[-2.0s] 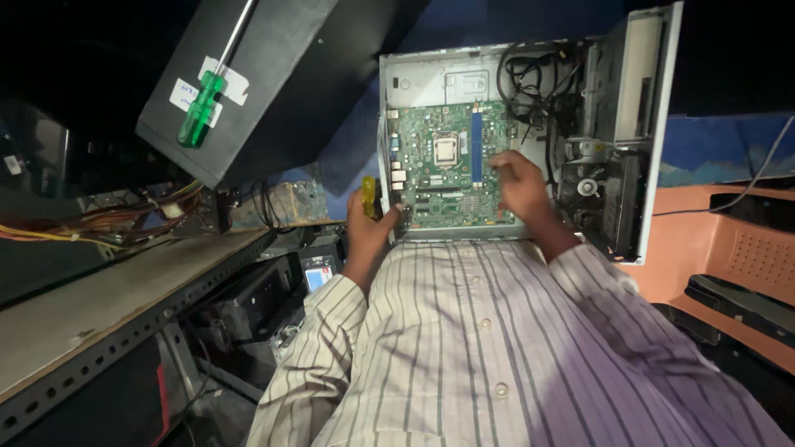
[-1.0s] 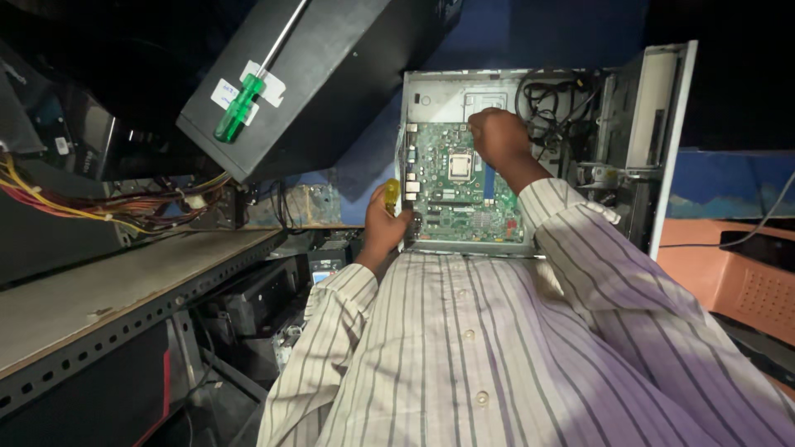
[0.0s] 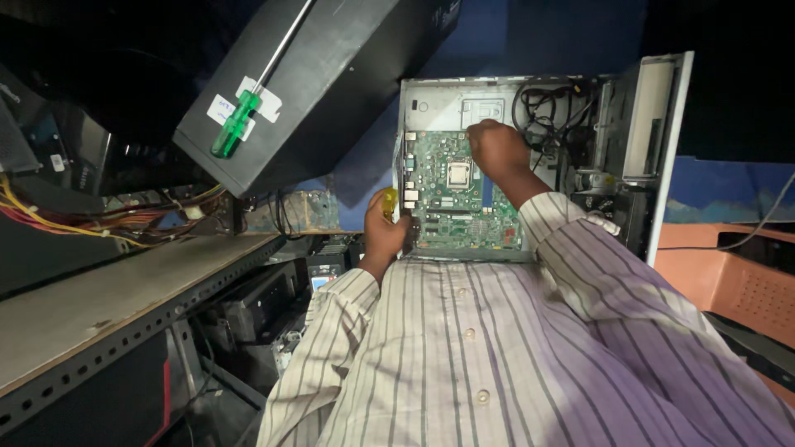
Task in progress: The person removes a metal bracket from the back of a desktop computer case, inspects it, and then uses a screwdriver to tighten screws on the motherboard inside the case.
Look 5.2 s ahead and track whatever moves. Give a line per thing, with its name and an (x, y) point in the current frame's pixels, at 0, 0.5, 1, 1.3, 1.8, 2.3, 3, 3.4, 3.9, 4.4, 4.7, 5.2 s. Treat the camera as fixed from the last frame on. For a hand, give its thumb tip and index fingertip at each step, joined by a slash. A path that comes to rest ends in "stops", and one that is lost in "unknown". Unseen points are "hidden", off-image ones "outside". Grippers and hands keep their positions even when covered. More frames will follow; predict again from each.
yellow screwdriver: (389, 204) (388, 203) (385, 204) (379, 205) (376, 206) (384, 209) (393, 208) (392, 207) (312, 253) (307, 273) (327, 259) (337, 252)
left hand: (404, 217)/(400, 194) (405, 217)/(399, 193) (403, 218)/(394, 194) (397, 218)/(389, 195) (393, 219)/(383, 193) (403, 221)/(390, 196) (418, 212)/(405, 200) (415, 210)/(401, 190) (326, 233)/(334, 235) (179, 278)/(230, 284) (201, 249)/(248, 264) (217, 233)/(259, 250)
right hand: (477, 137)/(475, 143) (475, 137)/(473, 142) (469, 135)/(464, 137) (459, 144)/(456, 137) (458, 143)/(454, 141) (459, 143)/(457, 138) (464, 146)/(465, 133) (487, 167)/(482, 163) (502, 231)/(504, 219) (509, 255)/(507, 243) (521, 253)/(514, 239) (513, 263)/(513, 249)

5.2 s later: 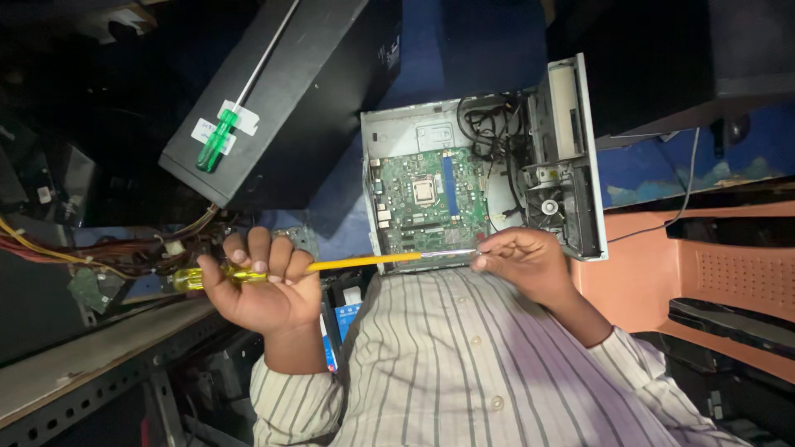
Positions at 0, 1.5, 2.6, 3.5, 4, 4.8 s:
yellow screwdriver: (318, 266) (333, 264) (331, 263) (331, 259) (326, 260) (380, 175)
small metal screw: (479, 251) (483, 239) (483, 235) (485, 228) (480, 225) hidden
left hand: (199, 259)/(242, 270) (218, 262)/(266, 280) (207, 262)/(255, 278) (213, 260)/(259, 278) (205, 263)/(252, 280) (425, 164)/(421, 151)
right hand: (484, 262)/(481, 249) (488, 245)/(484, 236) (480, 247)/(477, 229) (486, 235)/(479, 223) (484, 240)/(479, 217) (383, 229)/(346, 151)

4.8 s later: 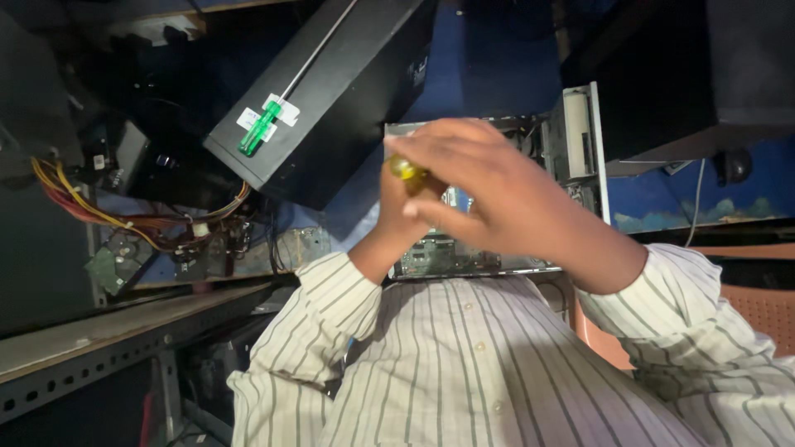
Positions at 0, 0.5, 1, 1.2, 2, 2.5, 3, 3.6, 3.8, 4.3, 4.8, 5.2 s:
yellow screwdriver: (407, 171) (446, 144) (464, 139) (468, 141) (461, 150) (451, 152) (447, 150) (448, 148) (447, 148) (446, 144) stops
left hand: (447, 169)/(444, 157) (448, 180)/(446, 130) (407, 207)/(397, 169) (402, 195)/(397, 180) (396, 192)/(394, 188) stops
right hand: (410, 215)/(386, 138) (444, 160)/(436, 120) (475, 147)/(477, 117) (479, 151)/(481, 122) (464, 162)/(464, 134) (453, 162)/(452, 135) (448, 161)/(447, 135) (448, 159)/(447, 134) (447, 158)/(446, 132) (445, 155)/(445, 128) (442, 157)/(441, 131) (440, 159)/(439, 133)

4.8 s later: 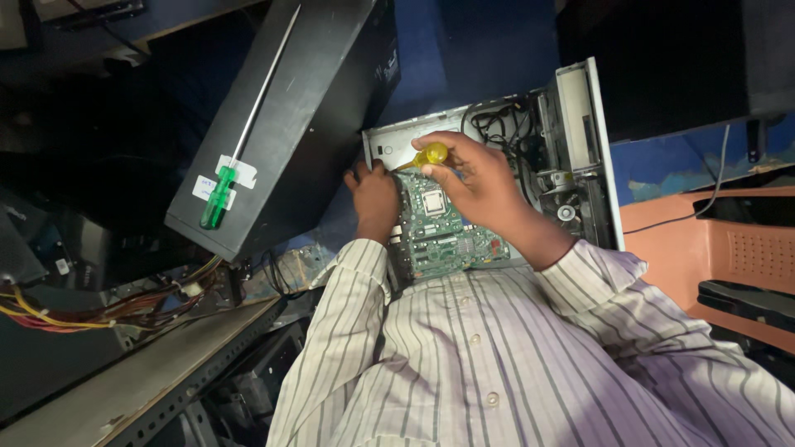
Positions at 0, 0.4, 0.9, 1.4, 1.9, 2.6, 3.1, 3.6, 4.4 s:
yellow screwdriver: (425, 158) (422, 158) (419, 160) (421, 160) (419, 158) (454, 166) (524, 199) (554, 220) (562, 224)
small metal screw: hidden hidden hidden hidden hidden hidden (418, 203) (434, 201) (424, 211)
left hand: (387, 184)/(385, 181) (386, 184)/(385, 181) (387, 185)/(385, 184) (387, 184)/(385, 184) (390, 190)/(385, 170) (392, 184)/(388, 163) (413, 194)/(424, 190) (422, 185)/(427, 183) (419, 189)/(421, 184)
right hand: (425, 170)/(420, 142) (423, 172)/(418, 144) (421, 172)/(415, 146) (422, 173)/(417, 145) (419, 172)/(413, 144) (469, 176)/(469, 143) (572, 207)/(588, 177) (607, 230)/(625, 203) (632, 239)/(652, 221)

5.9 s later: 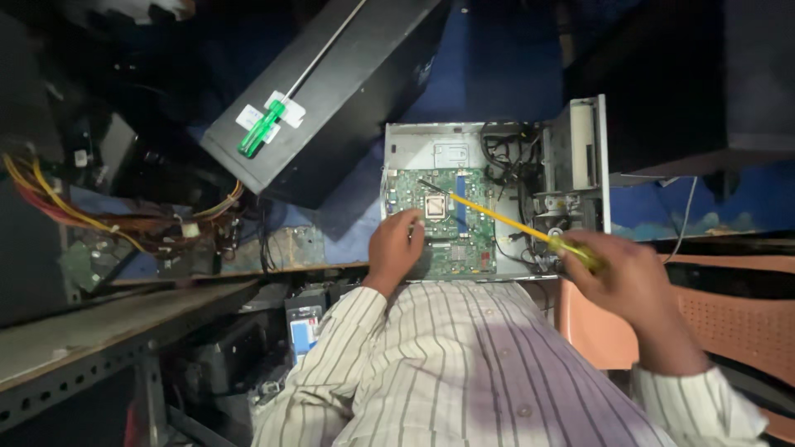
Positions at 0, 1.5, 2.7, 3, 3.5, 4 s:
yellow screwdriver: (524, 228) (482, 167) (426, 136) (411, 133) (417, 119) (414, 120)
small metal screw: (421, 181) (400, 171) hidden hidden hidden hidden
left hand: (421, 225)/(421, 216) (423, 247)/(425, 239) (428, 229)/(425, 211) (422, 153)/(408, 119) (429, 127)/(418, 90) (429, 123)/(413, 79)
right hand: (563, 253)/(568, 231) (506, 177)/(506, 158) (425, 112)/(445, 86) (402, 116)/(416, 81) (432, 121)/(416, 100) (421, 134)/(413, 110)

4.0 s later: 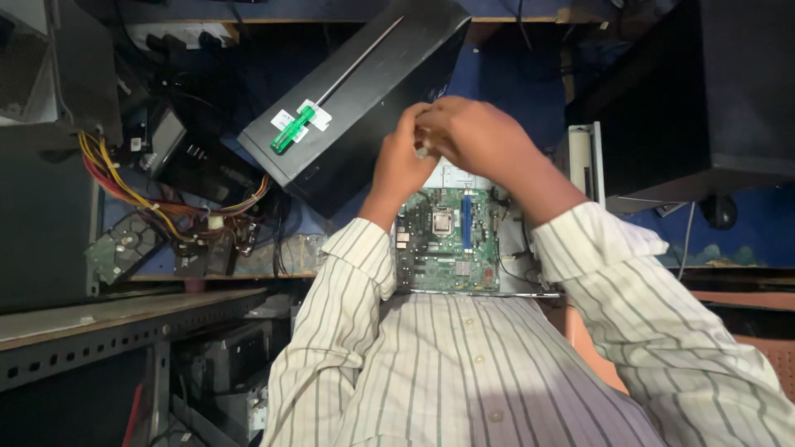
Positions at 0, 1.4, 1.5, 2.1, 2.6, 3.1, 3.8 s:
left hand: (440, 144)/(427, 104) (436, 148)/(438, 124) (438, 144)/(435, 137) (436, 154)/(442, 139) (429, 149)/(430, 124) (432, 146)/(428, 133) (430, 148)/(427, 136)
right hand: (432, 149)/(426, 128) (445, 144)/(437, 132) (441, 141)/(440, 131) (442, 148)/(435, 144) (424, 147)/(426, 130) (411, 132)/(444, 138) (423, 159)/(424, 135)

